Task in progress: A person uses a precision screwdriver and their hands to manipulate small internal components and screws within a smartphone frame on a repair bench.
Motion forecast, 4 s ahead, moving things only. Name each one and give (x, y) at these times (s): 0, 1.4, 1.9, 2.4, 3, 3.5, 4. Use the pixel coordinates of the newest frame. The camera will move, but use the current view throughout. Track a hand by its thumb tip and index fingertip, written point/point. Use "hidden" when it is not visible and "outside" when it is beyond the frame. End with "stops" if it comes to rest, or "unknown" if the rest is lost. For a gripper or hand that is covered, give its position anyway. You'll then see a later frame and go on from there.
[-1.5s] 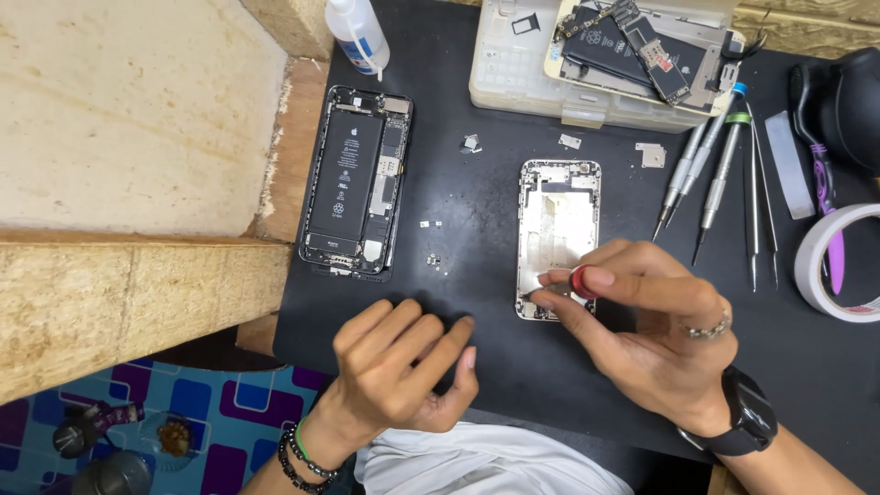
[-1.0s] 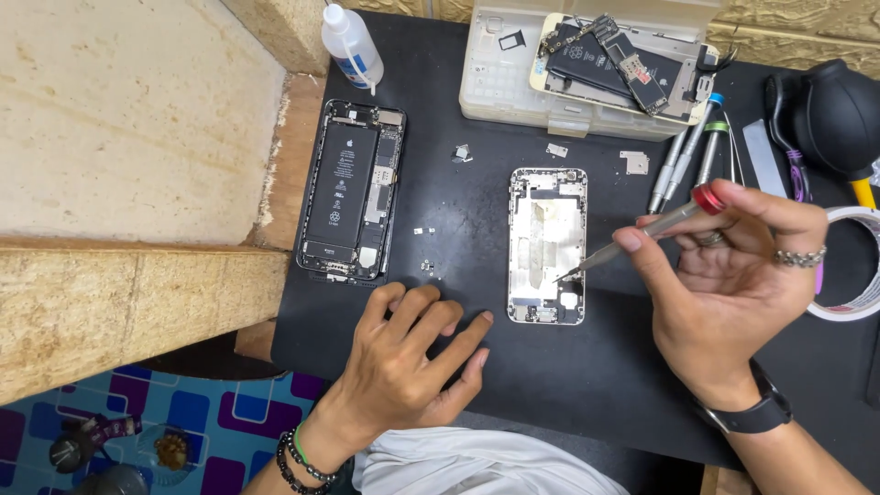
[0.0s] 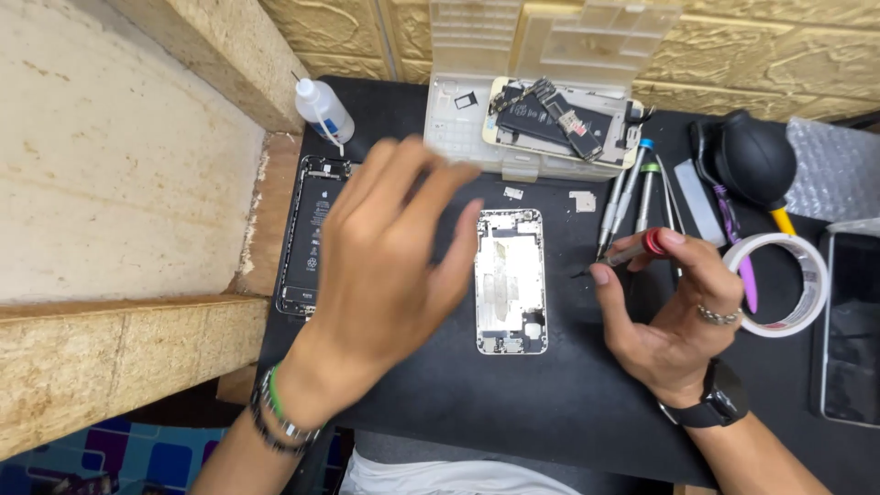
red-capped precision screwdriver: (622, 256) (621, 245) (619, 241) (621, 238) (627, 236) stops
phone logic board: (567, 118) (570, 115) (557, 124) (534, 232) (526, 254) stops
left hand: (475, 195)/(471, 175) (517, 97)/(524, 61) (517, 96)/(529, 85) (496, 187)/(508, 180) (487, 212)/(496, 209) (487, 215)/(502, 199) (485, 213)/(496, 203)
right hand: (602, 264)/(667, 245) (610, 251)/(666, 217) (612, 246)/(668, 211) (613, 244)/(670, 209) (619, 241)/(680, 212) (619, 238)/(672, 204) (621, 238)/(679, 206)

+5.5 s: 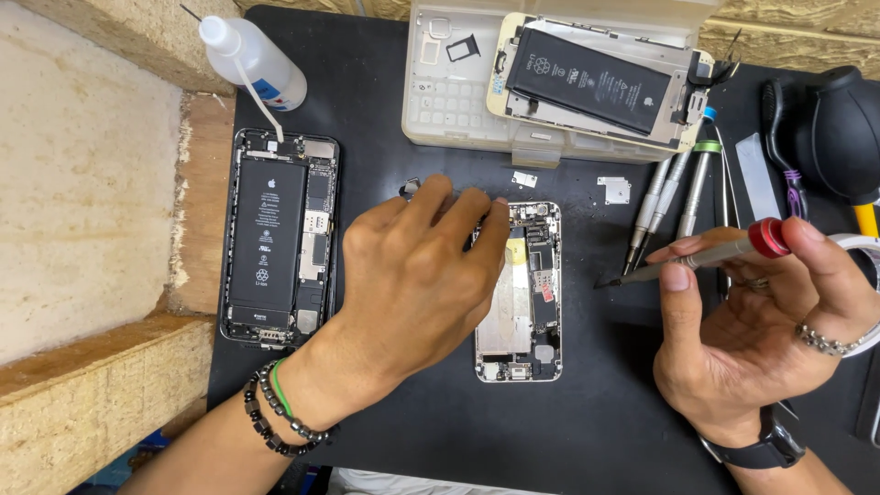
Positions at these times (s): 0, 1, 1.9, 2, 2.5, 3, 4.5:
red-capped precision screwdriver: (694, 258) (695, 259) (695, 260) (695, 259) (694, 259) (691, 260) (552, 179)
left hand: (467, 208)/(481, 226) (465, 224)/(492, 204) (453, 223)/(448, 261) (446, 231)/(450, 261) (441, 235)/(443, 277) (478, 247)/(468, 239) (454, 341)/(494, 226)
right hand: (678, 261)/(784, 237) (679, 260)/(783, 231) (679, 263)/(789, 230) (680, 263)/(790, 228) (679, 260)/(787, 230) (675, 262)/(784, 241) (532, 178)/(624, 139)

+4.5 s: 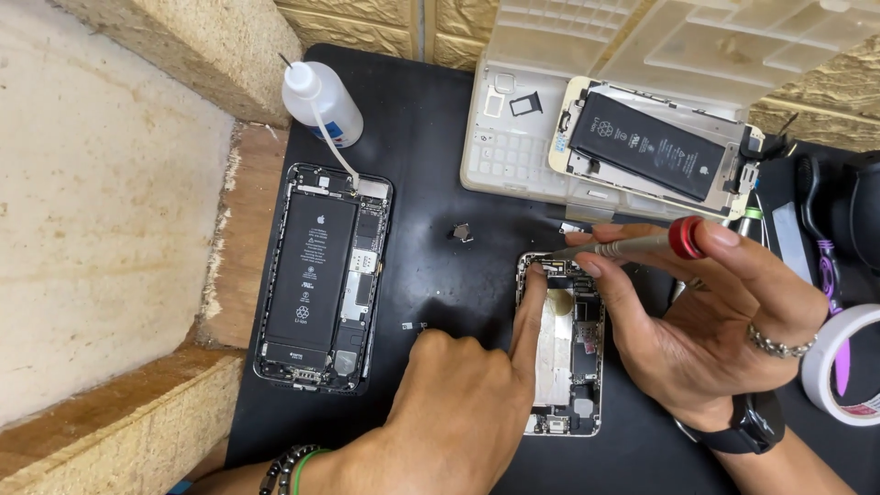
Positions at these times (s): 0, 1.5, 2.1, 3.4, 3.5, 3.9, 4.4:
red-capped precision screwdriver: (623, 246) (603, 263) (593, 263) (740, 249) (739, 252) (750, 252) (742, 252)
left hand: (492, 390)/(536, 275) (500, 382)/(533, 270) (499, 387)/(535, 271) (532, 357)/(537, 267) (538, 358)/(542, 267) (539, 359)/(545, 264) (502, 403)/(573, 330)
right hand: (593, 238)/(713, 222) (592, 260)/(675, 262) (577, 272)/(654, 248) (699, 237)/(827, 231) (698, 239)/(832, 237) (709, 245)/(858, 249) (702, 238)/(842, 253)

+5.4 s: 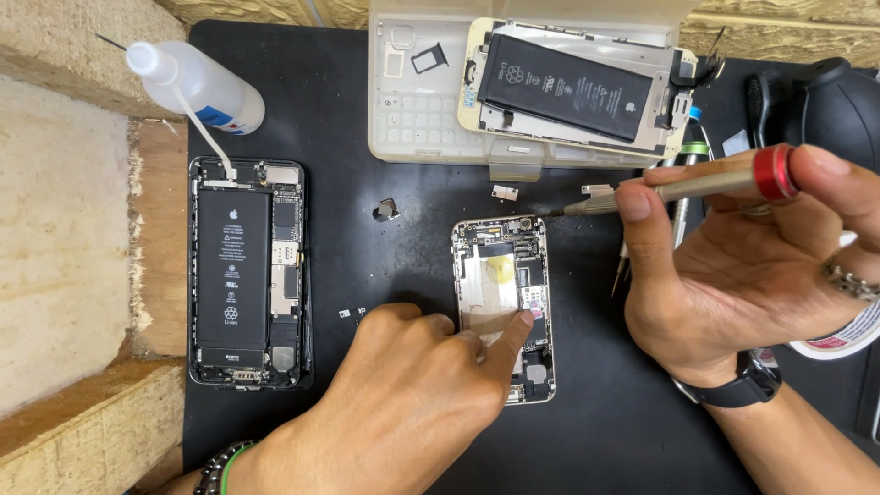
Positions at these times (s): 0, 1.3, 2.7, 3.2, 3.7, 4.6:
red-capped precision screwdriver: (674, 191) (687, 255) (701, 280) (697, 282) (694, 286) (692, 287)
left hand: (459, 388)/(520, 304) (443, 369)/(495, 334) (553, 343)/(549, 338) (554, 340)/(544, 342) stops
right hand: (628, 183)/(796, 175) (673, 232)/(805, 233) (706, 261)/(843, 228) (700, 263)/(836, 235) (698, 267)/(835, 243) (692, 266)/(828, 254)

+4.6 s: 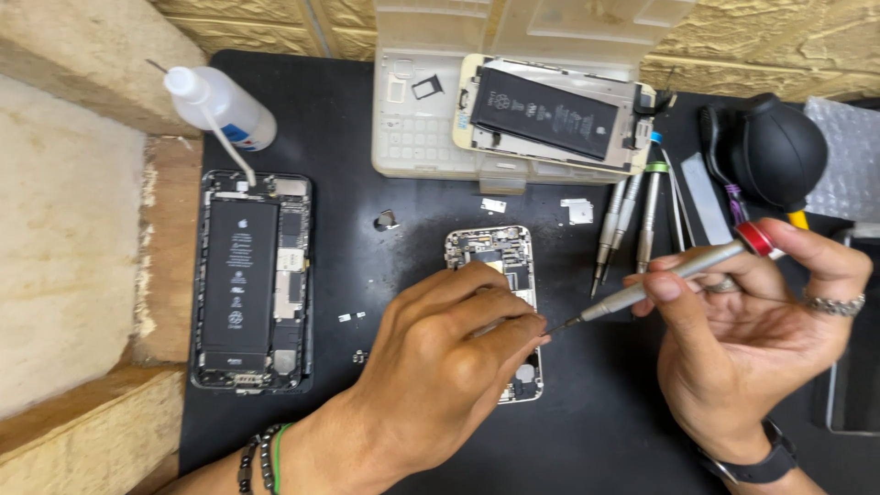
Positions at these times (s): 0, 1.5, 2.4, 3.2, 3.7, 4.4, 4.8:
red-capped precision screwdriver: (663, 282) (670, 275) (686, 277) (677, 292) (670, 298) (659, 327) (636, 327)
left hand: (546, 325)/(534, 327) (537, 319)/(532, 313) (529, 350)/(513, 336) (524, 350)/(507, 335) (512, 356)/(509, 333) (510, 352)/(487, 345) (505, 350)/(489, 343)
right hand: (661, 264)/(771, 248) (665, 266)/(778, 239) (674, 265)/(801, 258) (654, 280)/(785, 287) (647, 298)/(770, 302) (627, 327)/(773, 350) (599, 323)/(741, 353)

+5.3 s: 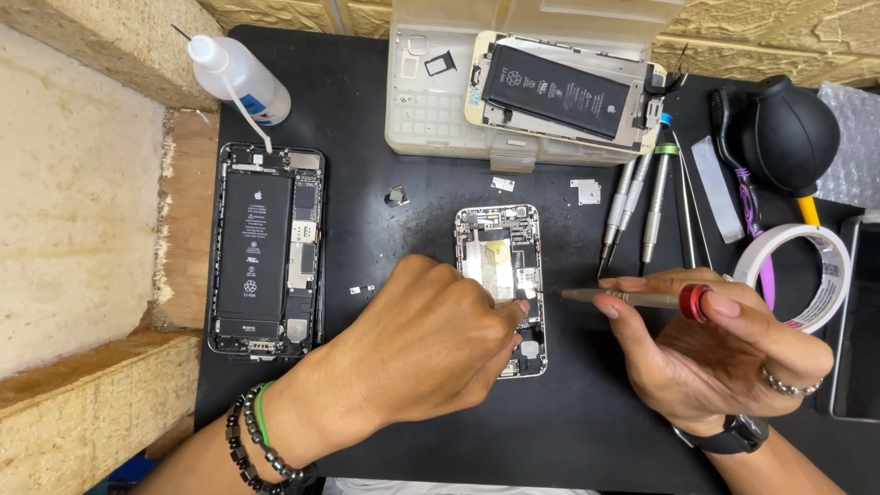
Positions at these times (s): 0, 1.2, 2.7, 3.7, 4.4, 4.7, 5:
red-capped precision screwdriver: (634, 298) (627, 246) (658, 263) stops
left hand: (509, 330)/(492, 322) (491, 315)/(466, 338) (546, 329)/(543, 299) (547, 318)/(533, 315) (548, 312)/(532, 318) (547, 313)/(530, 316) (526, 306)/(493, 310)
right hand: (607, 289)/(748, 343) (616, 238)/(715, 211) (662, 246)/(765, 231) (652, 251)/(766, 239) (646, 255)/(772, 245) stops

